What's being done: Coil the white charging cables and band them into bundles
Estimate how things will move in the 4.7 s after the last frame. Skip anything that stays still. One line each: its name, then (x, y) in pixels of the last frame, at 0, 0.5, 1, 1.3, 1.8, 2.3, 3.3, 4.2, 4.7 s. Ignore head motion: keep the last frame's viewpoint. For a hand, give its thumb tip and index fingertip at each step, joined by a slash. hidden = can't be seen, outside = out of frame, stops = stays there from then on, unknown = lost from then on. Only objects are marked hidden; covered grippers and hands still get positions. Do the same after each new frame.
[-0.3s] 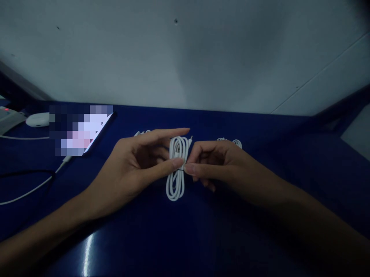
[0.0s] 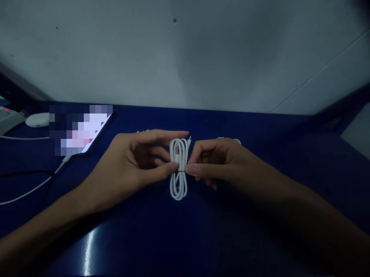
coiled white charging cable with black tie: (179, 168) (179, 167) (177, 162) (176, 159) (175, 161) (176, 161) (173, 162) (175, 165) (175, 162)
left hand: (185, 168)/(192, 135) (187, 161)/(186, 138) (191, 163)/(183, 168) (186, 160)/(178, 166) (189, 168)/(197, 158) (186, 171)/(197, 158) (178, 171)/(190, 167) (183, 173)/(193, 172) (182, 168)/(189, 169)
right hand: (183, 174)/(189, 176) (183, 170)/(190, 175) (178, 171)/(187, 171) (177, 163)/(185, 170) (178, 164)/(181, 170) (179, 163)/(183, 172) (181, 170)/(184, 171) (183, 169)/(190, 186) (186, 161)/(197, 179)

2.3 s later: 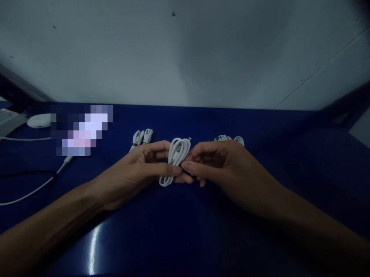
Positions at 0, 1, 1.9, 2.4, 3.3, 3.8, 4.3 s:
left hand: (184, 172)/(195, 159) (176, 172)/(188, 169) (182, 174)/(191, 174) (180, 169)/(187, 171) (181, 167)/(194, 160) (182, 170)/(197, 163) (183, 166)/(192, 139)
right hand: (177, 164)/(181, 173) (179, 171)/(182, 172) (181, 171)/(189, 188) (183, 162)/(195, 181) (184, 166)/(193, 182) (177, 171)/(186, 189) (179, 169)/(191, 190)

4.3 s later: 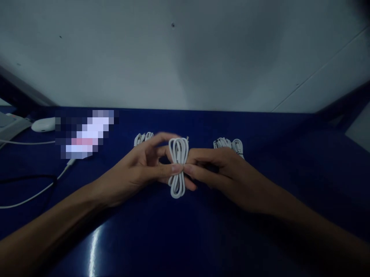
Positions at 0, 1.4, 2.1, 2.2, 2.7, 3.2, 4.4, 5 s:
coiled white charging cable with black tie: (178, 167) (185, 160) (187, 169) (188, 173) (184, 163) (176, 148) (183, 150) (183, 151)
left hand: (184, 168)/(193, 142) (192, 167)/(185, 174) (184, 171)/(192, 158) (186, 175)/(196, 167) (190, 161)/(186, 170) (184, 158)/(176, 153) (186, 160)/(188, 155) (183, 160)/(188, 155)
right hand: (181, 170)/(192, 191) (186, 164)/(197, 182) (186, 164)/(200, 182) (186, 164)/(200, 182) (186, 161)/(199, 182) (190, 154)/(187, 164) (190, 153)/(192, 171) (186, 162)/(190, 169)

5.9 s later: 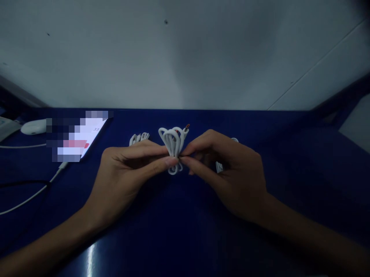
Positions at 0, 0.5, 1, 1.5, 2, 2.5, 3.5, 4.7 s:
coiled white charging cable with black tie: (175, 151) (174, 153) (175, 151) (172, 147) (176, 151) (178, 150) (179, 156) (182, 158)
left hand: (178, 160)/(180, 151) (177, 157)/(187, 160) (179, 160)/(183, 154) (175, 159)/(182, 150) (174, 159)/(181, 143) (178, 158)/(193, 152) (179, 157)/(192, 183) (177, 157)/(188, 197)
right hand: (180, 160)/(183, 161) (184, 155)/(177, 168) (179, 161)/(175, 163) (178, 158)/(179, 171) (173, 166)/(178, 170) (180, 158)/(180, 160) (175, 164)/(184, 149) (172, 170)/(171, 162)

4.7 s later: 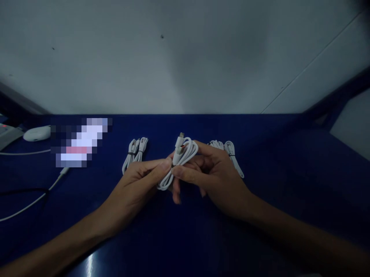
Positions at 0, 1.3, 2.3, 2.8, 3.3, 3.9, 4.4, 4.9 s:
coiled white charging cable with black tie: (178, 163) (179, 163) (177, 155) (174, 155) (177, 155) (178, 157) (181, 170) (181, 169)
left hand: (174, 161)/(184, 198) (174, 167)/(173, 166) (176, 165)/(175, 150) (169, 162)/(169, 140) (169, 161)/(168, 152) (169, 162)/(170, 153) (172, 172)/(180, 162) (172, 167)/(177, 160)
right hand: (168, 174)/(168, 166) (182, 151)/(176, 169) (188, 141)/(180, 152) (189, 140)/(173, 152) (191, 143)/(175, 150) (175, 162)/(174, 165) (179, 174)/(178, 176) (175, 170)/(176, 177)

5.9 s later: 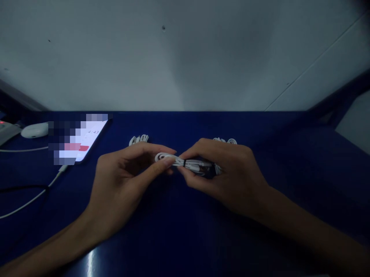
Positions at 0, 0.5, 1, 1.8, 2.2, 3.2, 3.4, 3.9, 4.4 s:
coiled white charging cable with black tie: (183, 162) (183, 163) (184, 163) (182, 158) (179, 166) (181, 172) (181, 171) (183, 174) (183, 176)
left hand: (176, 160)/(177, 156) (176, 161)/(177, 157) (176, 160)/(177, 156) (177, 159)/(177, 154) (181, 174)/(182, 163) (187, 173)/(191, 164) (185, 170)/(191, 165) (191, 180)/(192, 172) (185, 182)/(189, 171)
right hand: (180, 167)/(178, 167) (183, 169)/(183, 171) (186, 169)/(185, 173) (185, 146)/(183, 161) (186, 146)/(187, 170) (190, 153)/(203, 185) (194, 155)/(194, 180) (201, 154)/(205, 188) (187, 149)/(200, 188)

